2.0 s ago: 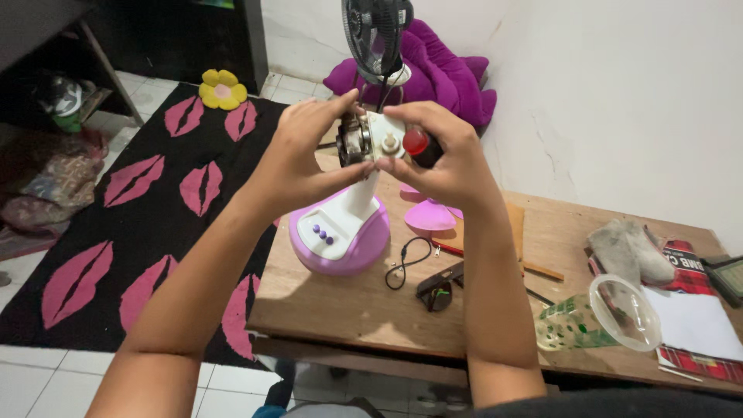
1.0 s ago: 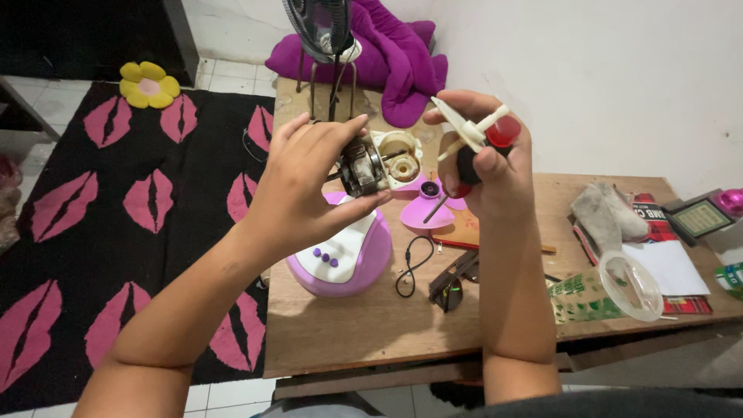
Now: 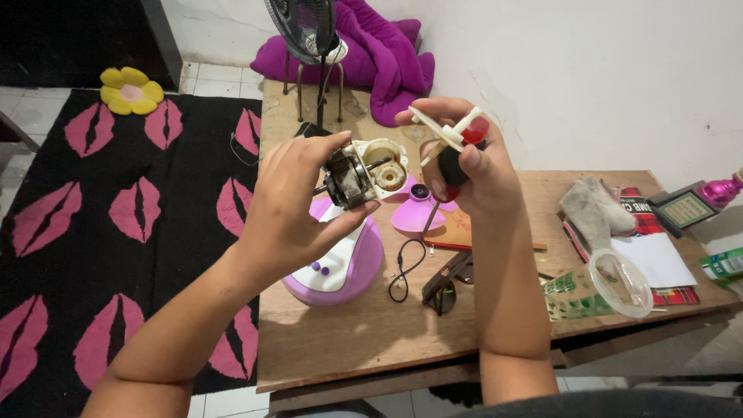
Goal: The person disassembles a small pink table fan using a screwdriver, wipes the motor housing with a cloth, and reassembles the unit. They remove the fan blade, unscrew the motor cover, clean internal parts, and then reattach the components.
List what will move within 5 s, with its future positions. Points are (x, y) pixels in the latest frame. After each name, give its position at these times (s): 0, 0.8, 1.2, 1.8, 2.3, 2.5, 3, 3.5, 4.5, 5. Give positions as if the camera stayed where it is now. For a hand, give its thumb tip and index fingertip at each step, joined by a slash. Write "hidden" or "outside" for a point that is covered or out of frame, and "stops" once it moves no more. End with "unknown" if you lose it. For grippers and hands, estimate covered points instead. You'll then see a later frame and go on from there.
white plastic gearbox cover with shaft: (440, 130) (441, 131) (442, 125) (426, 156) (420, 154) (420, 153) (422, 160) (424, 169) (412, 173) (407, 170)
red and black screwdriver: (456, 160) (463, 157) (459, 158) (451, 173) (457, 169) (458, 167) (464, 170) (468, 187) (457, 193) (453, 181)
left hand: (372, 207)/(348, 136) (368, 206)/(342, 139) (372, 209)/(345, 144) (415, 189)/(409, 170) (411, 186)/(407, 173) (408, 185)/(405, 172) (407, 196)/(401, 163) (421, 199)/(413, 191) (402, 178)/(393, 173) (395, 170)/(383, 166)
right hand: (473, 154)/(423, 107) (472, 150)/(421, 115) (481, 133)/(422, 111) (461, 194)/(410, 120) (448, 191)/(407, 121) (446, 189)/(409, 119) (436, 208)/(416, 126) (408, 202)/(428, 139) (392, 208)/(422, 129) (392, 204)/(414, 130)

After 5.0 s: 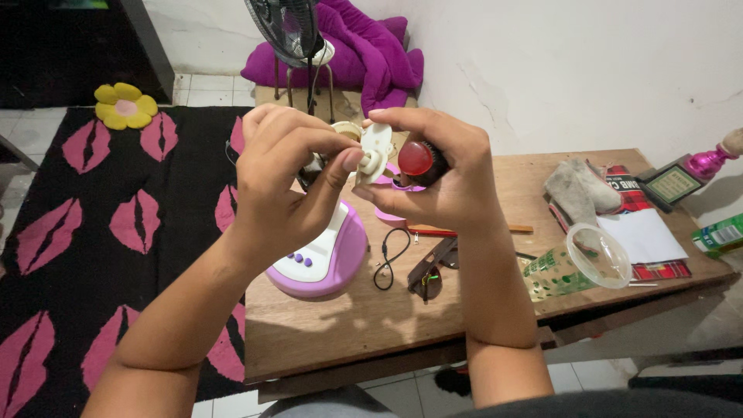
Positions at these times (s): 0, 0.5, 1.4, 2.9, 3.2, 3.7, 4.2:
white plastic gearbox cover with shaft: (373, 153) (369, 152) (373, 159) (388, 152) (393, 158) (402, 191) (399, 235)
red and black screwdriver: (420, 163) (415, 164) (416, 171) (426, 158) (441, 165) (461, 191) (456, 232)
left hand: (360, 154)/(348, 150) (355, 157)/(347, 150) (358, 157)/(345, 151) (365, 149)/(356, 147) (368, 167)/(359, 162) (371, 198)/(360, 193) (380, 249)/(384, 232)
right hand: (363, 189)/(377, 114) (360, 187)/(374, 108) (364, 187)/(374, 123) (377, 181)/(394, 125) (383, 189)/(411, 133) (406, 218)/(410, 145) (417, 265)/(403, 200)

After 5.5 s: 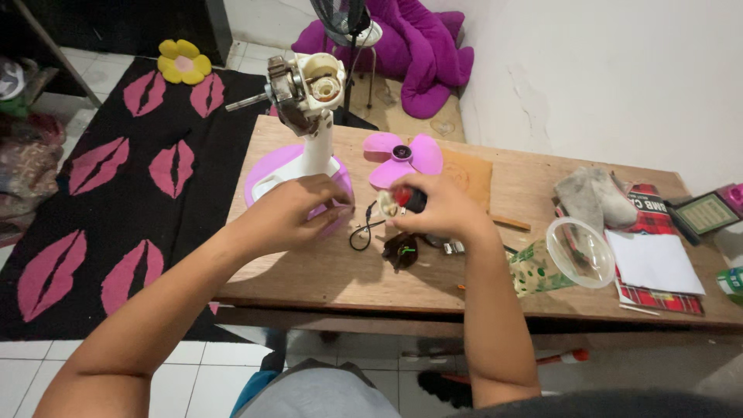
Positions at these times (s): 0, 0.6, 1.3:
white plastic gearbox cover with shaft: (387, 206) (389, 223) (384, 244)
red and black screwdriver: (410, 199) (413, 205) (463, 268)
left hand: (341, 217)/(348, 202) (321, 241)/(306, 234) (311, 297)/(284, 286)
right hand: (392, 228)/(394, 195) (389, 226)/(392, 183) (424, 278)/(437, 241)

